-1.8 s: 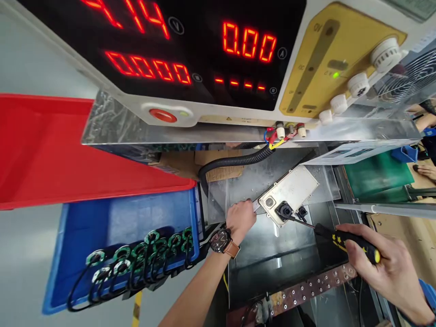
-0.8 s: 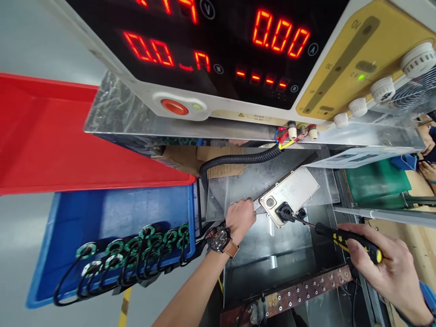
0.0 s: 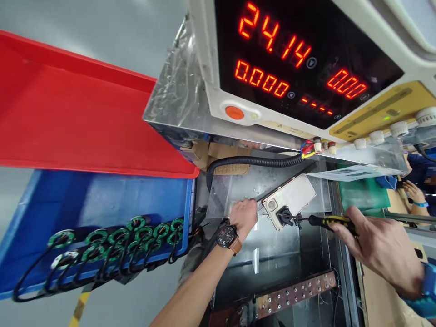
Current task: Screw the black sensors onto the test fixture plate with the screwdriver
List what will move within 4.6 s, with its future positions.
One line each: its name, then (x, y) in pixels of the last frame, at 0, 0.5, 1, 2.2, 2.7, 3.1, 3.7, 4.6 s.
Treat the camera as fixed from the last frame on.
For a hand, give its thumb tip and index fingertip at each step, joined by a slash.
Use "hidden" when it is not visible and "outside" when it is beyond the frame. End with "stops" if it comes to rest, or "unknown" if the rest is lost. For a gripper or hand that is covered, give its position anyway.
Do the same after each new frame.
black and yellow screwdriver: (323, 222) (317, 224) (323, 225) (347, 215) (343, 210) (335, 204) (325, 190) (321, 191)
left hand: (250, 209)/(252, 210) (247, 210)/(251, 210) (248, 210)/(251, 210) (259, 188)/(253, 184) (259, 188)/(256, 182) (279, 197)/(284, 189) (285, 198)/(290, 187) (282, 204)/(286, 187)
right hand: (335, 232)/(348, 230) (329, 238)/(341, 230) (332, 238)/(337, 222) (356, 225)/(355, 216) (354, 219)/(354, 211) (347, 214)/(346, 207) (331, 192)/(334, 194) (323, 193)/(338, 195)

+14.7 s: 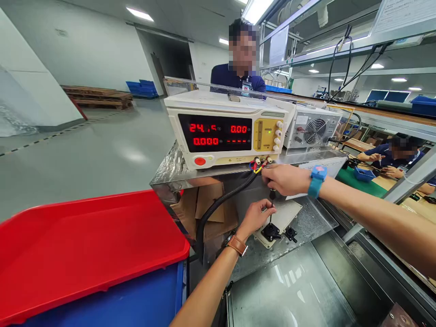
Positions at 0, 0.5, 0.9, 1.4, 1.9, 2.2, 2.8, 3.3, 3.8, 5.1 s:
black and yellow screwdriver: (272, 193) (275, 196) (279, 193) (280, 192) (285, 196) (284, 198) stops
left hand: (275, 209)/(273, 212) (277, 209)/(276, 210) (271, 218)/(274, 218) (271, 221)/(272, 225) (273, 225)/(274, 231) (275, 227)/(274, 233) (277, 225)/(278, 229) (278, 218)/(279, 220) (279, 214)/(278, 217) (273, 228)/(273, 233)
right hand: (270, 190)/(265, 185) (273, 191)/(271, 182) (276, 186)/(276, 178) (278, 184)/(278, 179) (282, 184)/(283, 184) (280, 187)/(281, 183) (271, 187)/(281, 180) (268, 187)/(275, 178) (271, 191)/(271, 181) (281, 187)/(276, 182)

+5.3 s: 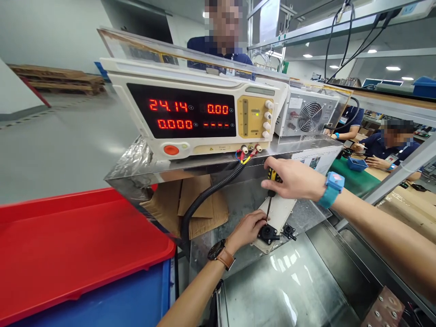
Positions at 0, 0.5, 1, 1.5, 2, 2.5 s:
black and yellow screwdriver: (271, 191) (274, 192) (270, 191) (271, 190) (302, 193) (299, 203)
left hand: (266, 221)/(269, 224) (271, 220)/(267, 217) (268, 221)/(270, 220) (267, 221)/(267, 226) (263, 216)/(266, 219) (233, 219)/(235, 221)
right hand: (270, 181)/(266, 173) (269, 175)/(264, 173) (270, 185)/(262, 177) (267, 177)/(267, 174) (297, 176)/(294, 171) (293, 180)/(292, 181)

